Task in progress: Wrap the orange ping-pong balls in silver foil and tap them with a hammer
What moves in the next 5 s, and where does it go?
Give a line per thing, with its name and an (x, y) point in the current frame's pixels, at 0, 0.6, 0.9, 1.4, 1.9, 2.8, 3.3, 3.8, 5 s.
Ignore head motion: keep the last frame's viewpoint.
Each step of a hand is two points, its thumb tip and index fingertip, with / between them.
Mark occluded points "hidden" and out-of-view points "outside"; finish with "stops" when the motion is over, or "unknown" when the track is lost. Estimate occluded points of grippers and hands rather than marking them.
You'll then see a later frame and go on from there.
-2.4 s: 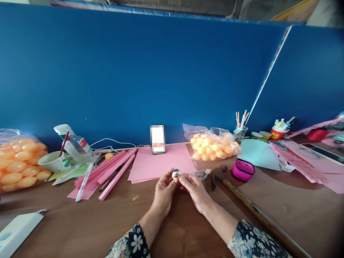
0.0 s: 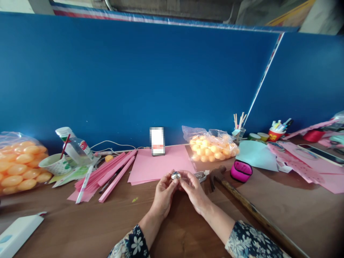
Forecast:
orange ping-pong ball partly covered in silver foil: (176, 176) (174, 177) (173, 178) (174, 178) (174, 178) (174, 178) (175, 178) (176, 179) (182, 184)
claw hammer with wooden handle: (246, 204) (246, 204) (246, 204) (246, 204) (246, 204) (246, 204) (246, 204) (246, 204) (223, 221)
left hand: (176, 180)/(174, 170) (169, 175)/(177, 173) (168, 175)/(176, 174) (170, 175)/(177, 175) (170, 175)/(176, 176) (170, 175)/(177, 175) (171, 175)/(176, 174) (173, 177)/(174, 171) (187, 191)/(183, 176)
right hand: (180, 179)/(179, 173) (178, 181)/(178, 175) (179, 181)/(178, 176) (178, 182)/(178, 177) (176, 183)/(178, 177) (176, 184)/(178, 178) (191, 179)/(190, 170) (235, 194)/(229, 183) (212, 209)/(206, 207)

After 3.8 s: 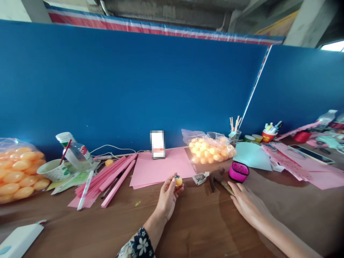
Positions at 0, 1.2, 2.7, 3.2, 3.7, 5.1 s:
orange ping-pong ball partly covered in silver foil: (178, 181) (184, 186) stops
claw hammer with wooden handle: (242, 203) (225, 219) (218, 216) (216, 216) (217, 215) (219, 212)
left hand: (175, 179)/(176, 174) (190, 192)/(185, 178) (188, 190)/(181, 176) (190, 191)/(184, 182) (189, 190)/(184, 181) (187, 189)/(183, 178)
right hand: (234, 194)/(228, 183) (215, 208)/(209, 207) (209, 210)/(203, 209) (207, 211)/(202, 211) (208, 208)/(204, 211) (210, 204)/(205, 208)

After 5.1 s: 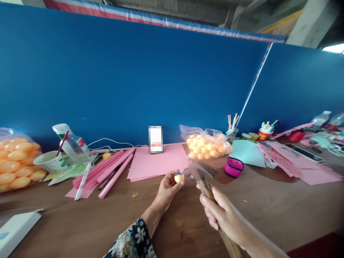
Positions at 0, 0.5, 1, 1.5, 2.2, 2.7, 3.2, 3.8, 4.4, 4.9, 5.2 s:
right hand: (204, 194)/(200, 199) (203, 196)/(198, 197) (202, 196)/(198, 198) (202, 196)/(198, 198) (200, 194)/(196, 196) (199, 195)/(195, 197) (200, 192)/(196, 195) (199, 198)/(193, 195) (199, 196)/(193, 190) stops

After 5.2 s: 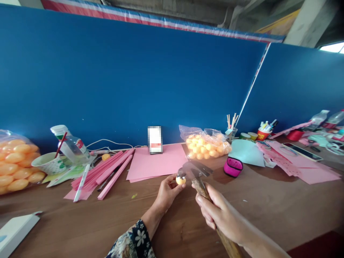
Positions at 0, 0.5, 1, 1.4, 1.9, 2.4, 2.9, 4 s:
left hand: (186, 184)/(184, 175) (184, 183)/(181, 173) (184, 184)/(179, 173) (185, 184)/(182, 174) (185, 184)/(181, 174) (183, 182)/(181, 173) (185, 184)/(181, 175) (180, 180)/(181, 172)

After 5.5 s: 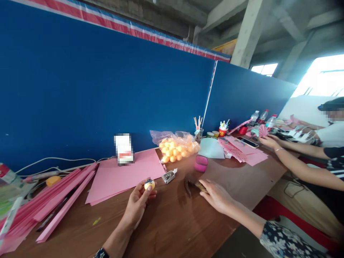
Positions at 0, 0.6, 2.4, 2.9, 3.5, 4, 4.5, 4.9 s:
claw hammer with wooden handle: (216, 198) (181, 189) stops
right hand: (204, 191)/(200, 185) (197, 185)/(194, 179) unknown

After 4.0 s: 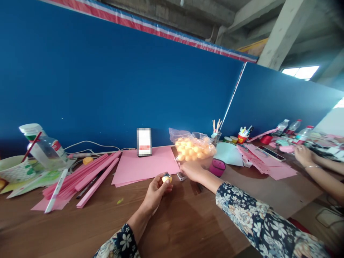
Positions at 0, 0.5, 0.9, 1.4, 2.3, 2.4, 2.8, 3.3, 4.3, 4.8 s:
left hand: (169, 179)/(168, 174) (169, 179)/(168, 173) (169, 179)/(168, 173) (169, 179)/(168, 173) (164, 177)/(164, 171) (163, 176)/(163, 171) (163, 175)/(164, 173) (161, 175)/(161, 171) stops
right hand: (188, 171)/(186, 174) (187, 172)/(187, 175) (187, 172)/(186, 174) (185, 171)/(185, 172) (170, 170)/(169, 172) (170, 171)/(169, 172) (169, 174)/(167, 176) stops

